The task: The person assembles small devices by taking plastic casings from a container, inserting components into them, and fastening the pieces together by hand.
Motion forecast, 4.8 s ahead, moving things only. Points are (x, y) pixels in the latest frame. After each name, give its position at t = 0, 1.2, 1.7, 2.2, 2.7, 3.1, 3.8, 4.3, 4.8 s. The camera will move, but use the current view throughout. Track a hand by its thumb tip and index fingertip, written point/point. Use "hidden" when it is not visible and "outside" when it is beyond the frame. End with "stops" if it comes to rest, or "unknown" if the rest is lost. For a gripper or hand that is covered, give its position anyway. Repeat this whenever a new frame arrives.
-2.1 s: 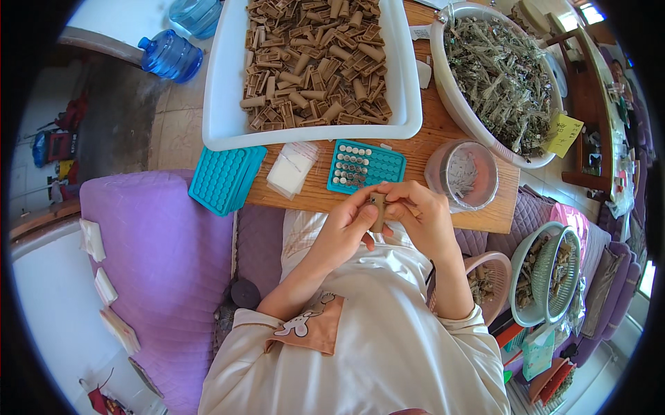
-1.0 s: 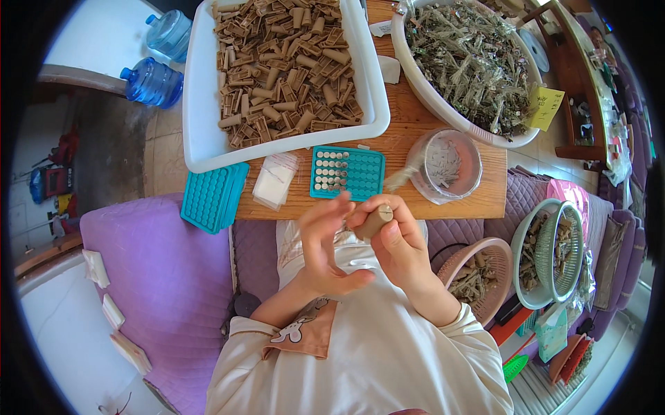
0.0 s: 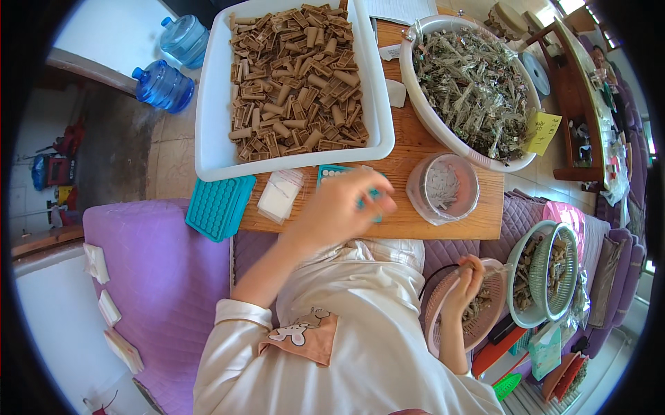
brown plastic casing half: hidden (319, 108) (292, 201) (328, 213) (329, 217) (327, 215) (340, 234) (336, 216) (339, 215)
LED module with bundled silver wire: hidden hidden (480, 64) (525, 45) (570, 78) (508, 111) (347, 238) (340, 221) (343, 218)
left hand: (390, 206)/(383, 188) (313, 125)/(330, 104) (296, 211)/(302, 204) (313, 202)/(338, 208) (317, 213)/(331, 205) (315, 217)/(324, 195) (343, 253)/(339, 215) (329, 217)/(341, 195) (327, 216)/(334, 192)
right hand: (466, 269)/(465, 258) (432, 51)/(438, 44) (511, 31)/(512, 25) (554, 55)/(551, 47) (566, 78)/(570, 71) (500, 127)/(496, 105) (353, 246)/(360, 239) (350, 235)/(347, 221) (368, 227)/(369, 212)

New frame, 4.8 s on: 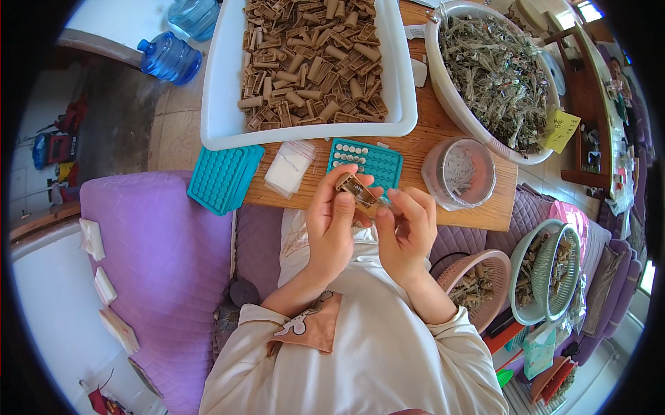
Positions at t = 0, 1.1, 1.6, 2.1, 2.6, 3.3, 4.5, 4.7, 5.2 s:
brown plastic casing half: (357, 192) (352, 199) (321, 192) (329, 199) (330, 201) (337, 203) (351, 216) (355, 221) (371, 236)
LED module with bundled silver wire: (362, 195) (354, 201) (324, 196) (331, 203) (331, 205) hidden hidden hidden hidden
silver button battery: hidden hidden hidden (349, 178) (327, 192) hidden hidden hidden hidden
left hand: (345, 192)/(352, 167) (354, 206)/(354, 183) (315, 190)/(318, 169) (326, 198)/(329, 176) (328, 198)/(336, 182) (338, 202)/(344, 185) (351, 212)/(360, 198) (356, 219)/(365, 207) (370, 243)/(376, 230)
right hand: (386, 207)/(390, 191) (356, 204)/(360, 183) (377, 150)/(376, 138) (358, 177)/(360, 167) (371, 165)/(373, 153) (349, 198)/(348, 192) (359, 209)/(363, 204) (366, 218)/(367, 213) (378, 230)/(367, 208)

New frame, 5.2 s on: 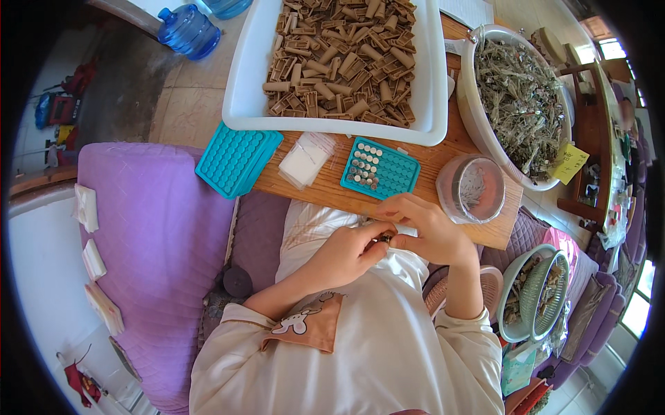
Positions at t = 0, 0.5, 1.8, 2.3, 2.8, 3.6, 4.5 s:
brown plastic casing half: (383, 240) (359, 231) (342, 193) (360, 194) (367, 201) (376, 210) (364, 202)
LED module with bundled silver wire: hidden hidden (344, 197) (362, 198) (358, 176) (364, 181) (388, 190)
brown plastic casing cover: hidden hidden (407, 66) (411, 178) (386, 202) (382, 213) (368, 203)
left hand: (381, 246)/(389, 234) (356, 236)/(372, 227) (339, 189)/(346, 171) (349, 191)/(353, 169) (364, 212)/(365, 179) (393, 224)/(386, 192) (357, 197)/(375, 188)
right hand: (393, 234)/(386, 211) (324, 37)/(323, 32) (407, 77)/(400, 56) (410, 194)/(406, 159) (390, 219)/(396, 198) (380, 220)/(392, 207) (457, 199)/(458, 188)

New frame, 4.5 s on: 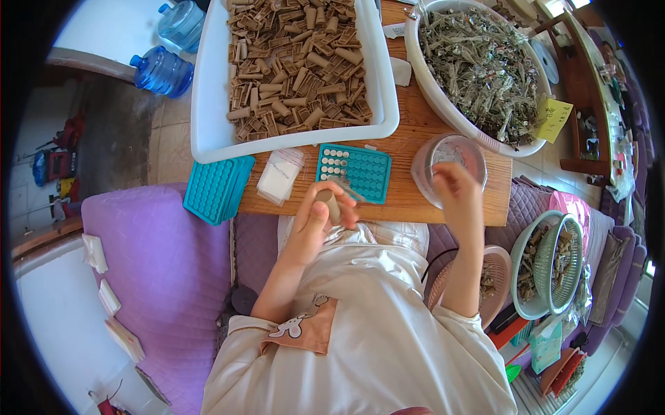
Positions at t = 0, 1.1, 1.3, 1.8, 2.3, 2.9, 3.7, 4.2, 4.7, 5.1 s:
brown plastic casing half: (327, 206) (361, 224) (360, 221) (361, 220) (361, 221) (363, 215) (357, 204) (348, 190) (368, 204) (380, 225)
LED module with bundled silver wire: (349, 190) (383, 238) (340, 185) (339, 184) (339, 183) (339, 184) (337, 181) (342, 179) (347, 175) (352, 185)
brown plastic casing cover: (331, 206) (364, 223) (363, 221) (364, 220) (364, 220) (366, 215) (361, 204) (352, 191) (371, 205) (384, 225)
small clear plastic tab: hidden (418, 186) (373, 197) (369, 207) (367, 206) (367, 202) (365, 189) hidden hidden hidden
left hand: (317, 203)/(339, 191) (349, 217)/(367, 204) (345, 211)/(363, 198) (344, 207)/(366, 200) (343, 207)/(366, 199) (348, 203)/(366, 195) (343, 186)/(364, 187) (346, 195)/(352, 181) (375, 234)/(360, 223) (404, 255)/(396, 198)
right hand: (433, 183)/(432, 172) (422, 179)/(421, 177) (381, 201)/(383, 200) (379, 203)/(379, 202) (378, 200)/(376, 199) (375, 201)/(373, 199) (372, 189)/(374, 187) (377, 182)/(373, 177) (384, 194)/(356, 191) (371, 233)/(366, 221)

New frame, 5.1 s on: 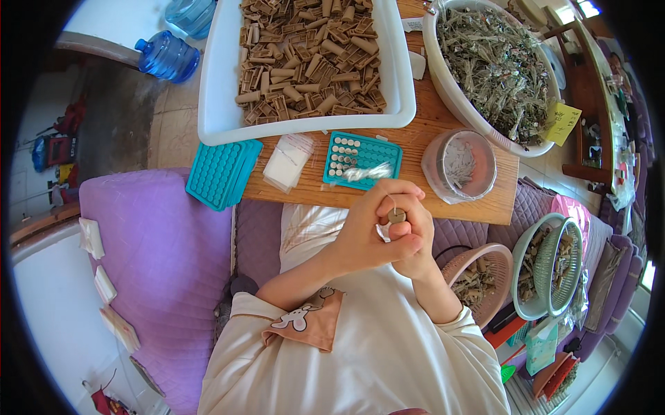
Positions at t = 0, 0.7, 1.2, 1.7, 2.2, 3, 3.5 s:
brown plastic casing half: hidden hidden hidden (321, 48) (360, 111) (353, 194) (349, 189)
LED module with bundled silver wire: hidden hidden hidden hidden (560, 88) (355, 204) (352, 195)
left hand: (418, 246)/(411, 189) (326, 80)/(323, 72) (325, 80)/(324, 70) (331, 50)/(323, 43) (357, 97)/(383, 101) (358, 216)/(362, 177) (350, 203)/(360, 171)
right hand: (386, 223)/(380, 211) (508, 280)/(502, 280) (523, 157)/(522, 147) (515, 63)/(518, 60) (562, 91)/(556, 65) (366, 220)/(367, 210) (365, 215)/(360, 202)

